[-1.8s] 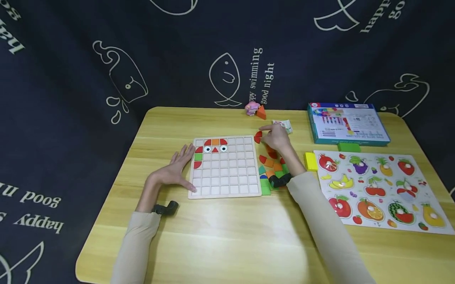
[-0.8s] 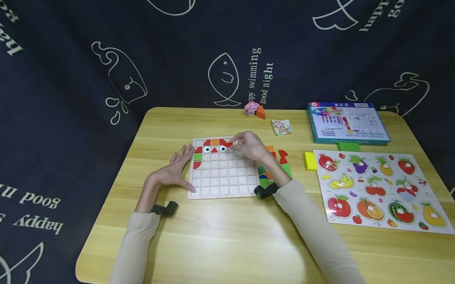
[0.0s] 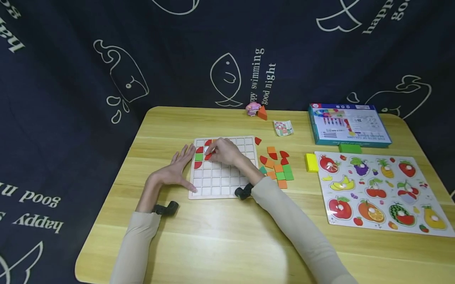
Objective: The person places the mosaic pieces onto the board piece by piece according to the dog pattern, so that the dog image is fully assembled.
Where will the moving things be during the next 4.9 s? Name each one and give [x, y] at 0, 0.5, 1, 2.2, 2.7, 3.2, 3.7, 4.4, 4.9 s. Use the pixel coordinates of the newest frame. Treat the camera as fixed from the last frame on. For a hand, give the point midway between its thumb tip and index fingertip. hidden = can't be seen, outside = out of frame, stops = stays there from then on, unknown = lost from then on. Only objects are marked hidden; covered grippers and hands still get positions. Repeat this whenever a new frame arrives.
red quarter-circle tile: [263, 159] [263, 159] [263, 159] [263, 159] [266, 158] [265, 155] [209, 165] stops
right hand: [211, 157] [209, 158] [210, 157] [271, 157] [271, 160] [269, 157] [213, 166] [224, 161] [274, 151]

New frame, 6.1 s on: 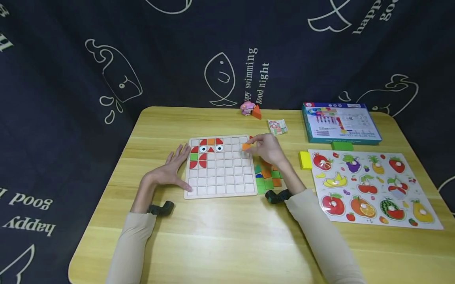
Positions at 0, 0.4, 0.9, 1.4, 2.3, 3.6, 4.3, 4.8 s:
orange square tile: [247, 147] [212, 163] stops
red quarter-circle tile: [251, 137] [251, 137] [251, 137] [251, 137] [253, 140] [260, 146] [255, 142] [220, 155]
right hand: [248, 149] [214, 164] [219, 161] [274, 153] [255, 140] [264, 147] [254, 144] [223, 155]

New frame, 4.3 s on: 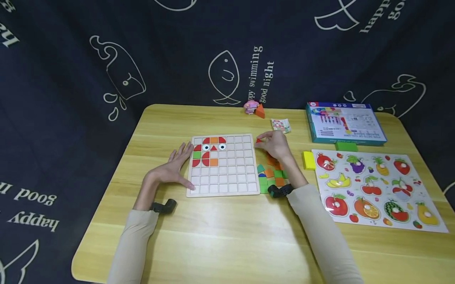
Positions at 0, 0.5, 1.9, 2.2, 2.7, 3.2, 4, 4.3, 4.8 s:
red quarter-circle tile: [259, 141] [223, 154] stops
red quarter-circle tile: [272, 155] [272, 155] [267, 151] [266, 151] [258, 149] [223, 161] stops
right hand: [257, 143] [226, 154] [271, 151] [267, 151] [257, 150] [225, 162] [226, 161] [266, 147] [283, 153]

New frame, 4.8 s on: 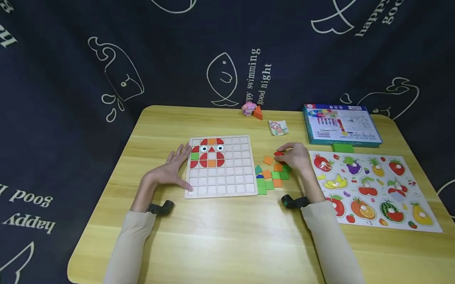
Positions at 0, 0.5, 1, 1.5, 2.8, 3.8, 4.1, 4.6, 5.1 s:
red quarter-circle tile: [279, 154] [272, 150] [240, 145] [228, 147] stops
green square tile: [261, 182] [261, 182] [261, 182] [261, 182] [261, 182] [263, 174] [264, 174] [264, 165] [264, 165]
right hand: [280, 154] [275, 151] [243, 147] [233, 148] [271, 162] [269, 173] [269, 174] [270, 165] [269, 165]

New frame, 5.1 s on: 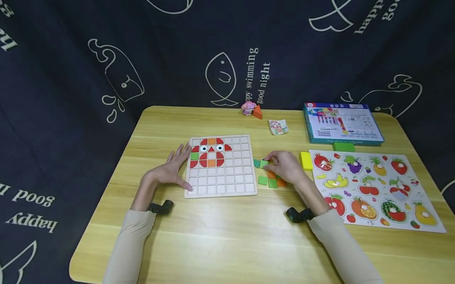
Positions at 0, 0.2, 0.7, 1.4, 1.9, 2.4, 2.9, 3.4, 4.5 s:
red quarter-circle tile: [283, 159] [283, 159] [283, 159] [283, 159] [283, 159] [283, 159] [275, 156] [267, 160] [239, 159]
green square tile: [264, 164] [264, 164] [242, 156] [228, 154] stops
orange square tile: [268, 159] [268, 159] [268, 159] [268, 159] [268, 159] [268, 159] [267, 157] [259, 157] hidden
right hand: [268, 164] [267, 165] [245, 158] [232, 154] [257, 152] [284, 160] [278, 157] [272, 159] [245, 161]

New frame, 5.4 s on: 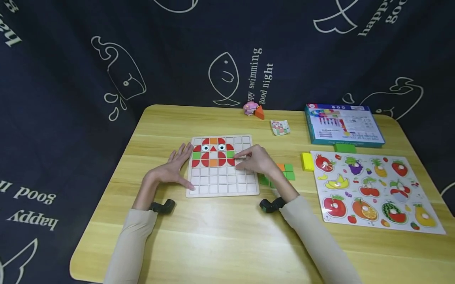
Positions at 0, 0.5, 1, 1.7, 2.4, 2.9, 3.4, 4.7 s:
green square tile: [289, 167] [289, 167] [290, 168] [279, 164] [217, 169] stops
green square tile: [282, 174] [282, 174] [282, 174] [274, 172] [275, 173] [275, 173] hidden [228, 170]
orange square tile: [280, 167] [280, 167] [280, 167] [269, 162] stops
right hand: [239, 162] [287, 169] [297, 169] [285, 167] [224, 170] [218, 172] [271, 170] [235, 171]

